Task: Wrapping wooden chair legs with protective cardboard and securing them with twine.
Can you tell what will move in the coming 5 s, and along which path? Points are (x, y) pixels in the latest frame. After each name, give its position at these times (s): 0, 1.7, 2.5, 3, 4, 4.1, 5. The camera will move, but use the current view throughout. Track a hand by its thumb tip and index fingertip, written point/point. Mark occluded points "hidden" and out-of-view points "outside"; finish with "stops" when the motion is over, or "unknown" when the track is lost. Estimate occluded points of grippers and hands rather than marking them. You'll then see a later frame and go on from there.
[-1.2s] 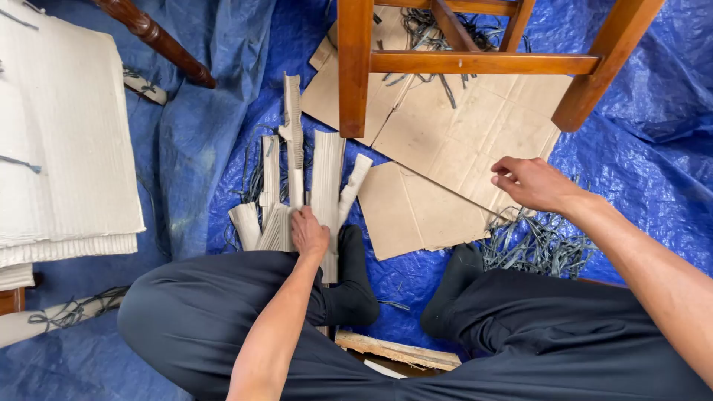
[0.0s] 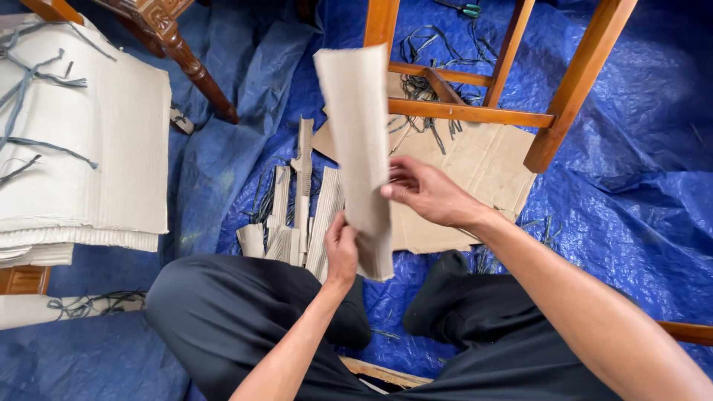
long corrugated cardboard strip: (361, 167) (382, 57) (386, 43) (382, 39) (382, 24) (385, 21) (385, 33)
piece of grey twine: hidden hidden hidden hidden (401, 154) (420, 116) hidden
right hand: (385, 191)/(382, 175) (395, 75)/(397, 77) (400, 65)/(399, 61) (413, 174)/(418, 172) (420, 155)/(411, 157) (429, 115)/(412, 113) outside

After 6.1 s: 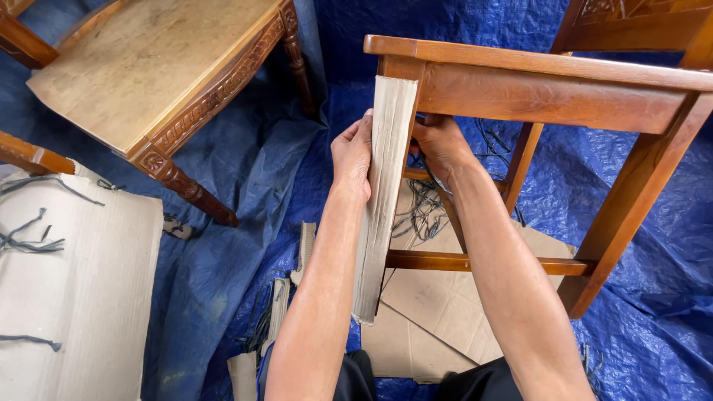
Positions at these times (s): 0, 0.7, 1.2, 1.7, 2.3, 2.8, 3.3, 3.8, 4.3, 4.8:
long corrugated cardboard strip: (382, 198) (381, 196) (384, 191) (386, 174) (387, 183) (387, 183) (377, 202) (375, 193) stops
piece of grey twine: (440, 182) (426, 177) (362, 111) (352, 108) (403, 101) (407, 88) (395, 98) (385, 108) (380, 124) (393, 123)
left hand: (368, 107)/(385, 118) (369, 108)/(389, 117) (351, 100)/(361, 103) (332, 97)/(339, 102) (354, 110)/(360, 109) (352, 108)/(355, 114) (403, 106)/(392, 103) (385, 142)/(366, 98) (370, 131)/(371, 91) (383, 100)/(380, 119)
right hand: (393, 119)/(397, 108) (391, 120)/(396, 103) (414, 120)/(408, 119) (417, 143)/(414, 135) (400, 118)/(405, 112) (395, 101)/(401, 99) (382, 122)/(383, 114) (395, 102)/(383, 109) (390, 116)/(384, 112) (397, 118)/(395, 115)

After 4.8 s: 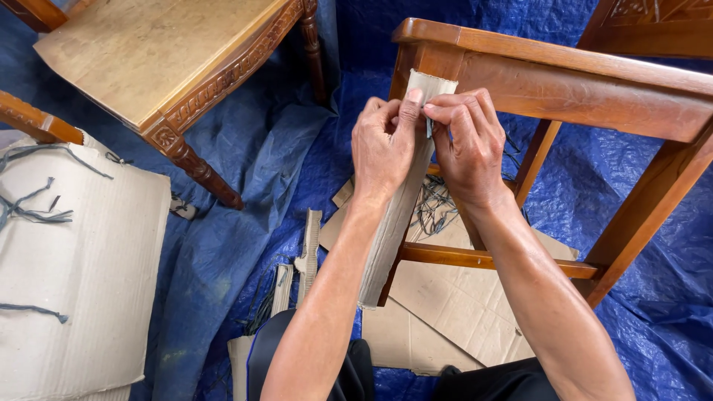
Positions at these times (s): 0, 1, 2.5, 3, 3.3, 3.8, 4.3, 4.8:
piece of grey twine: (428, 120) (420, 111) (424, 104) (410, 98) (421, 90) (422, 90) (428, 102) (427, 112)
left hand: (420, 95)/(412, 115) (392, 99)/(399, 97) (392, 96)/(400, 104) (413, 105)/(401, 110) (412, 104)/(404, 99) (408, 112)/(399, 97) (405, 104)/(413, 90) (417, 108)/(413, 97)
right hand: (433, 115)/(434, 112) (445, 118)/(448, 130) (450, 110)/(447, 108) (425, 103)/(422, 95) (419, 103)/(420, 95) (417, 99)/(422, 100) (420, 113)/(420, 107) (430, 119)/(429, 93)

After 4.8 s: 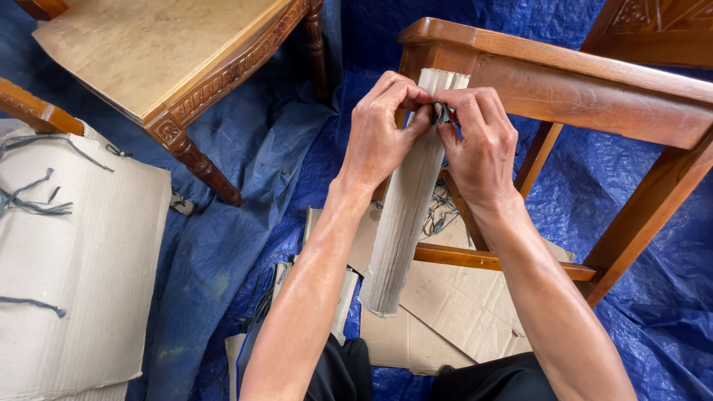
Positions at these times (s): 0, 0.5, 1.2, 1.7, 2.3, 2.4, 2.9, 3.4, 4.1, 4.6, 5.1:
long corrugated cardboard strip: (409, 195) (409, 195) (409, 195) (409, 195) (411, 179) (405, 177) (406, 164) (400, 167) (412, 170) (409, 186) (417, 172)
piece of grey twine: hidden hidden hidden hidden hidden hidden hidden hidden hidden (459, 292) (448, 272)
tangled bunch of grey twine: (441, 209) (441, 209) (441, 209) (441, 209) (441, 209) (441, 209) (441, 209) (460, 163) (438, 267) (431, 394) (431, 394)
left hand: (429, 108)/(426, 98) (433, 89)/(442, 79) (431, 100)/(430, 89) (418, 114)/(422, 100) (422, 189)/(392, 152) (419, 188)/(388, 152) (414, 185)/(385, 154) (412, 192)/(379, 165) (424, 182)/(396, 151) (423, 197)/(375, 155) (405, 270)/(382, 223)
right hand: (442, 120)/(443, 94) (460, 115)/(456, 98) (452, 108)/(457, 107) (461, 140)/(471, 123) (426, 318)/(426, 305) (445, 315)/(444, 300) (465, 249)/(473, 232) (425, 186)/(449, 171) (419, 298)/(414, 290) (460, 295)/(452, 300) (450, 263)/(448, 273)

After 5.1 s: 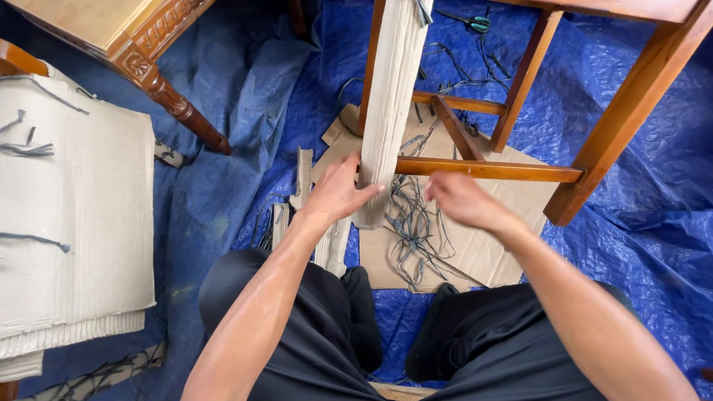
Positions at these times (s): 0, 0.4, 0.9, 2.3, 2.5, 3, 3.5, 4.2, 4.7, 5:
piece of grey twine: (430, 192) (396, 192) (394, 192) hidden (364, 205) (361, 202) (357, 198) (362, 194) (366, 191) (356, 201)
left hand: (387, 190)/(363, 151) (365, 161)/(355, 144) (346, 184)/(353, 177) (371, 199)/(347, 188) (363, 201)/(347, 191) (368, 203)/(363, 202) (351, 198)/(356, 191) (356, 190)/(357, 192) (347, 186)/(347, 188) (351, 200)/(347, 198)
right hand: (431, 183)/(430, 194) (391, 189)/(384, 188) (391, 191)/(387, 186) (373, 204)/(380, 201) (371, 199)/(375, 194) (369, 205)/(365, 195) (365, 200)/(362, 196) (376, 207)/(372, 199) (388, 207)/(383, 203) (364, 195)/(366, 191)

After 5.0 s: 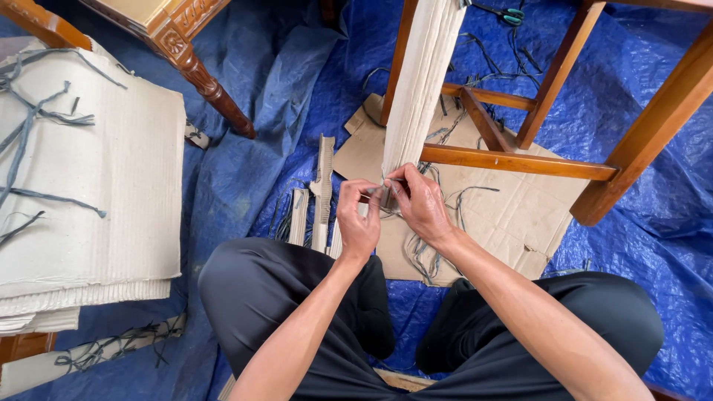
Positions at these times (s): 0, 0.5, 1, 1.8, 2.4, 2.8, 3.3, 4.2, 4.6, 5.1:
piece of grey twine: hidden hidden hidden hidden hidden hidden hidden (459, 206) (440, 130) (442, 106)
left hand: (376, 188)/(373, 186) (381, 174)/(374, 175) (374, 182)/(377, 173) (380, 188)/(376, 179) (377, 181)/(383, 169) (375, 179)/(374, 173) (375, 181)/(377, 172) (372, 132)/(380, 123) (389, 104)/(395, 96) (402, 72)/(435, 91)
right hand: (390, 184)/(393, 180) (391, 185)/(388, 178) (386, 183)/(391, 182) (393, 187)/(392, 180) (396, 184)/(394, 180) (402, 199)/(398, 189) (439, 209)/(442, 206) (448, 176)/(448, 186) (460, 114)/(451, 118) (445, 84)/(437, 89)

